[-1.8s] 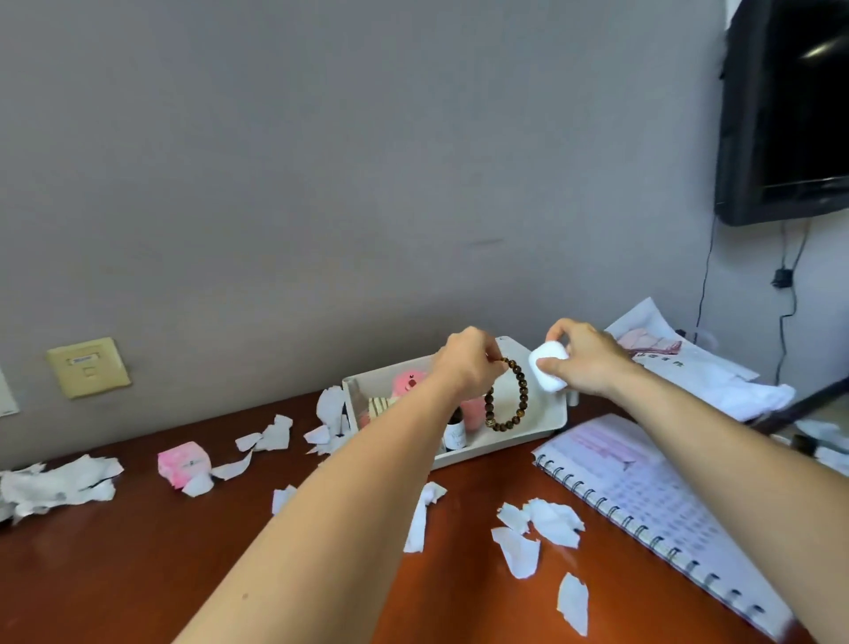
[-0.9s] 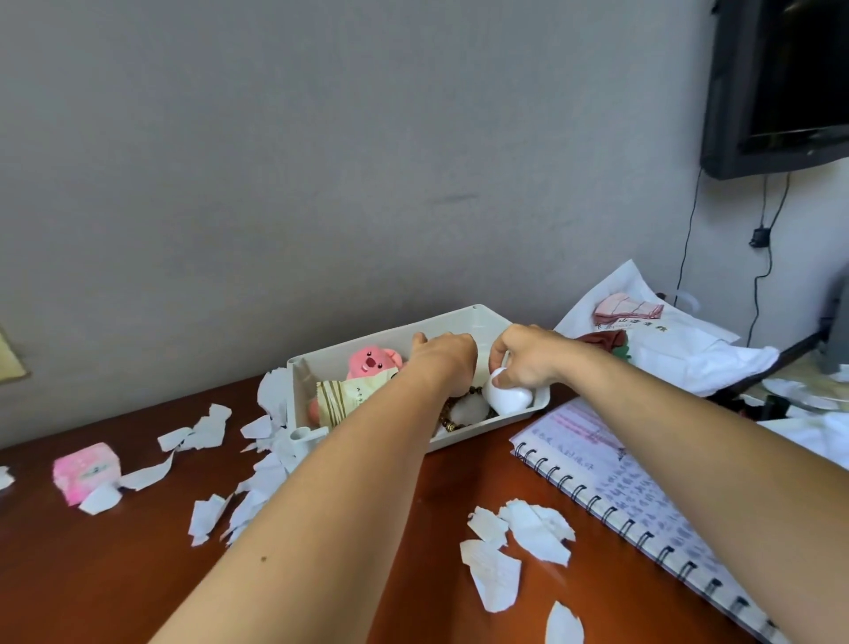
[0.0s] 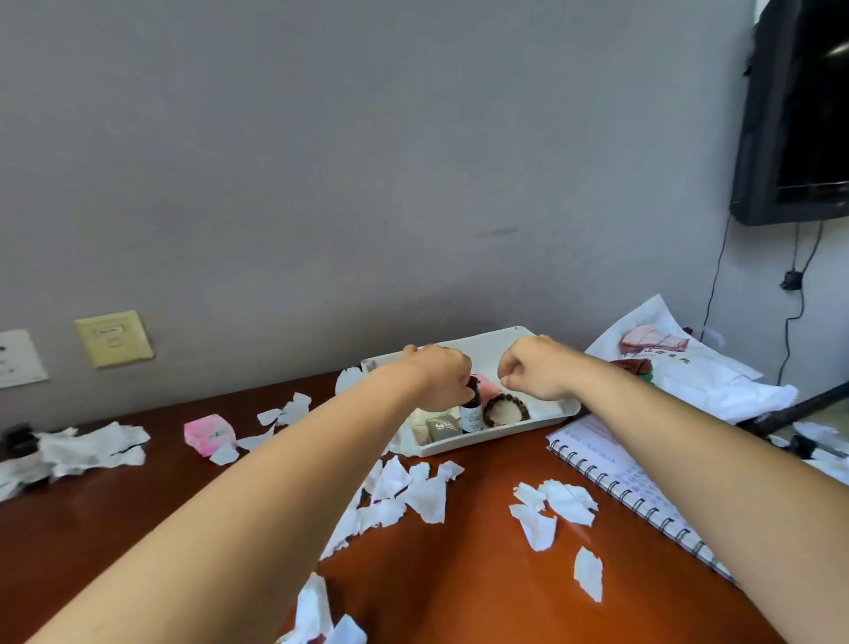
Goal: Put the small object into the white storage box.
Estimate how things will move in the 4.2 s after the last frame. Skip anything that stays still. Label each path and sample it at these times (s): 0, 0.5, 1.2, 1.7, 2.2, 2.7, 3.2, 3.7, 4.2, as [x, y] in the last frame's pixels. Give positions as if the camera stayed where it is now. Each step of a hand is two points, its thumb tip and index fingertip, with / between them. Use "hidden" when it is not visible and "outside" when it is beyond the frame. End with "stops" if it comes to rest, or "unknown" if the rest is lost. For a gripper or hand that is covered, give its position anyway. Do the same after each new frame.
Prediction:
small dark bottle with black cap: [20, 444] [20, 444] [20, 444] [20, 444] [20, 444] [13, 455] outside outside [117, 375]
pink tissue packet: [208, 434] [208, 434] [208, 434] [208, 434] [208, 434] [187, 440] [166, 450] [161, 408] [300, 338]
left hand: [472, 381]/[460, 378] [260, 459]/[263, 441] [36, 554]/[1, 522] [35, 477]/outside [43, 447]/outside [33, 453]/[31, 447] outside outside [159, 352]/[149, 336]
right hand: [503, 378]/[497, 378] [349, 447]/[345, 443] [152, 514]/[176, 469] [147, 449]/[170, 415] [180, 428]/[216, 402] [174, 431]/[209, 414] [178, 460]/[178, 439] [168, 413]/[179, 377] [312, 330]/[305, 322]

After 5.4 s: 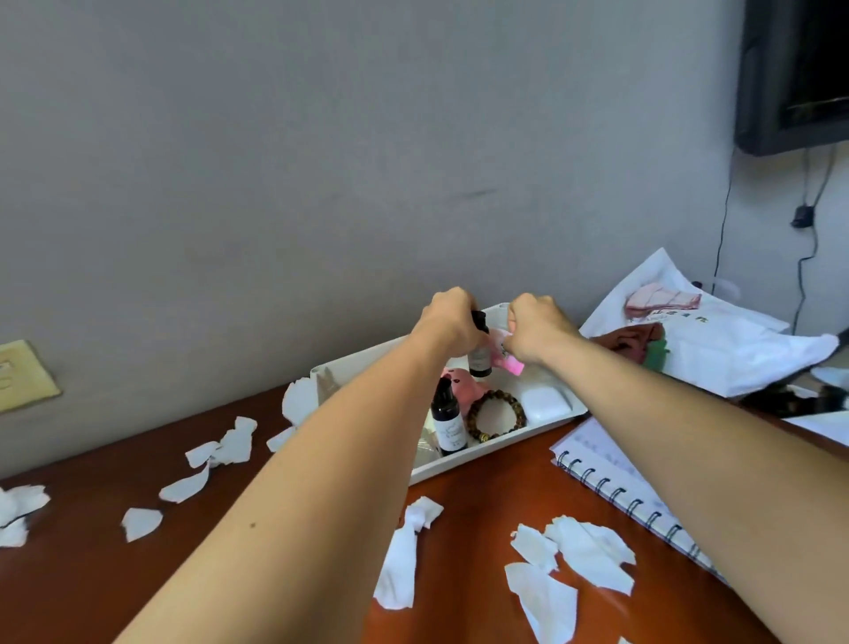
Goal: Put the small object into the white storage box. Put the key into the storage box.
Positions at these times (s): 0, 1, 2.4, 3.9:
small dark bottle with black cap: [479, 345] [461, 359] stops
pink tissue packet: [505, 352] [495, 382] stops
left hand: [486, 337]/[474, 329] [407, 325]/[394, 312] unknown
right hand: [503, 337]/[511, 330] [445, 319]/[448, 319] outside outside

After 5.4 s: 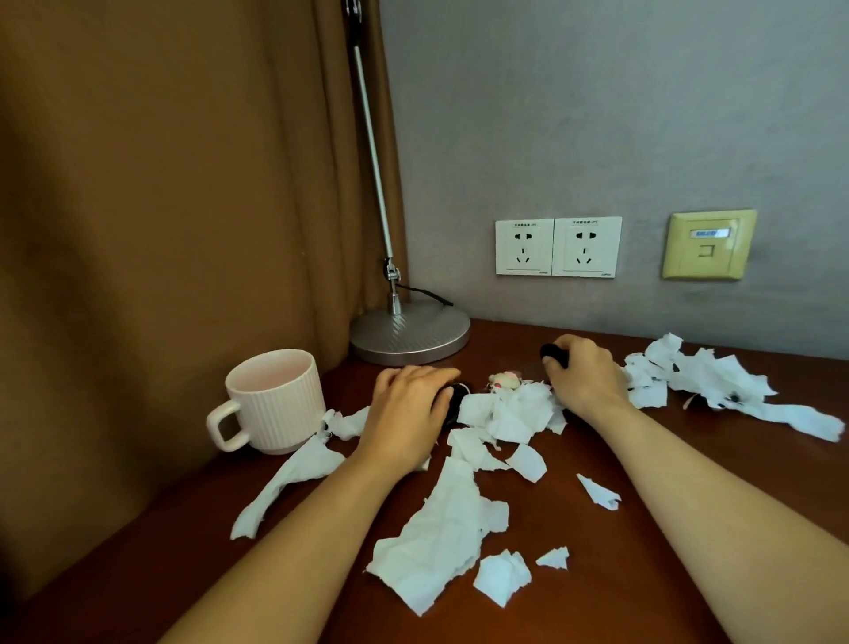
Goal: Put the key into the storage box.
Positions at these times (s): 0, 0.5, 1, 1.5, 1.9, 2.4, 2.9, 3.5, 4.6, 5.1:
bunch of keys with charms: [455, 400] [436, 404] [443, 347] [716, 413] hidden hidden hidden hidden hidden hidden
single key with black head: [553, 355] [555, 351] [602, 285] outside hidden hidden hidden hidden hidden hidden
left hand: [450, 376]/[460, 353] [448, 368]/[448, 372] [441, 284]/[446, 299] [753, 283]/[751, 314] unknown
right hand: [550, 354]/[550, 350] [547, 344]/[545, 344] [590, 269]/[593, 285] outside unknown

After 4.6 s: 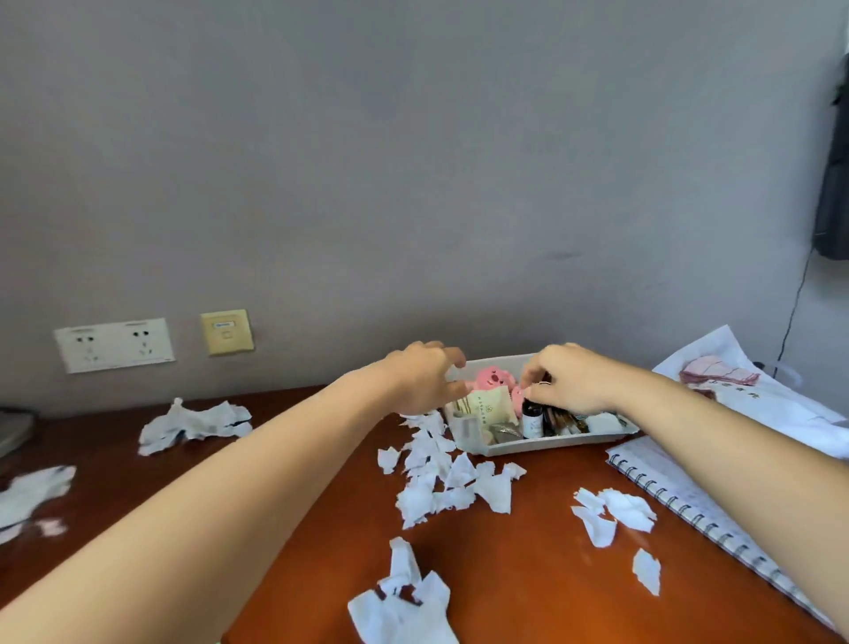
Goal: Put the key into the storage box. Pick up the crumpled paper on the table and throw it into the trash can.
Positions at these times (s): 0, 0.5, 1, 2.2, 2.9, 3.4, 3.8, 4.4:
bunch of torn white paper scraps: [403, 601] [403, 601] [403, 601] outside outside outside outside outside
left hand: [472, 382]/[463, 359] [258, 556]/[269, 495] outside outside/[95, 639] outside outside outside outside
right hand: [522, 388]/[517, 387] [319, 550]/[314, 539] outside/[336, 578] outside outside/[116, 639] outside outside outside

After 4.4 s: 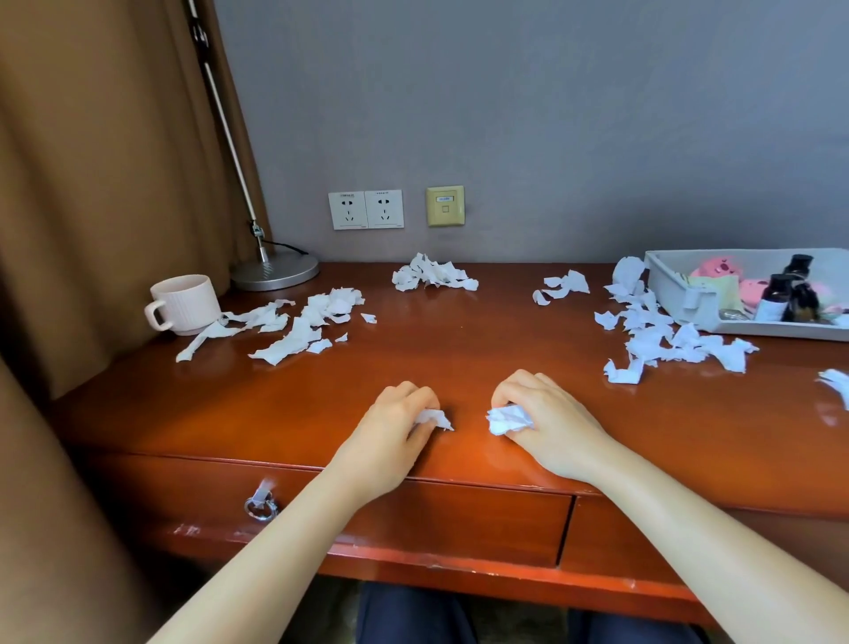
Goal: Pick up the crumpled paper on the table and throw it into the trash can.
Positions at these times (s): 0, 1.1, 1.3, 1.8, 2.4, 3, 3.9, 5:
bunch of torn white paper scraps: [430, 418] [545, 422] [691, 455] outside outside outside outside hidden
bunch of torn white paper scraps: [508, 420] [675, 429] outside outside outside outside outside hidden
left hand: [435, 409]/[446, 400] [539, 380]/[509, 428] [678, 401]/[637, 457] outside outside outside outside [747, 431]/[726, 358]
right hand: [498, 416]/[490, 409] [607, 390]/[660, 451] [740, 402]/[784, 483] outside outside outside outside [781, 419]/[786, 373]

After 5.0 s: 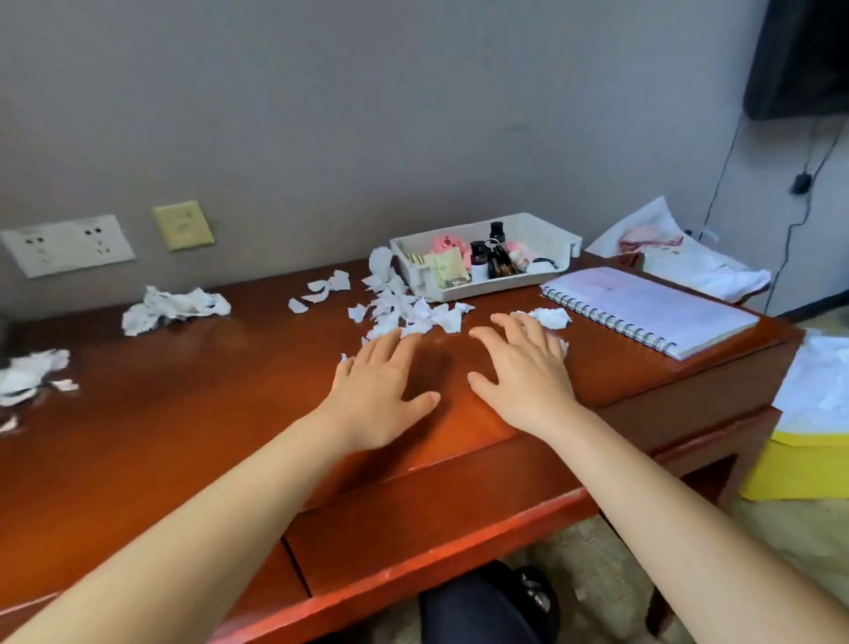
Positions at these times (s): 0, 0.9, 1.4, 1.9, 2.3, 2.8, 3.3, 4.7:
bunch of torn white paper scraps: [358, 352] [366, 319] [360, 322] [352, 327] [340, 323] [348, 355] [412, 420] outside
bunch of torn white paper scraps: [544, 319] [421, 318] [392, 321] [399, 313] [411, 304] [432, 342] [496, 434] outside
left hand: [439, 388]/[421, 326] [361, 318]/[367, 315] [373, 320]/[372, 315] [356, 299]/[355, 314] [340, 281]/[332, 315] [340, 299]/[332, 346] [416, 337]/[401, 400] outside
right hand: [469, 367]/[471, 325] [403, 324]/[419, 281] [385, 316]/[382, 308] [384, 298]/[391, 299] [394, 290]/[409, 306] [414, 299]/[441, 333] [478, 374]/[525, 420] outside

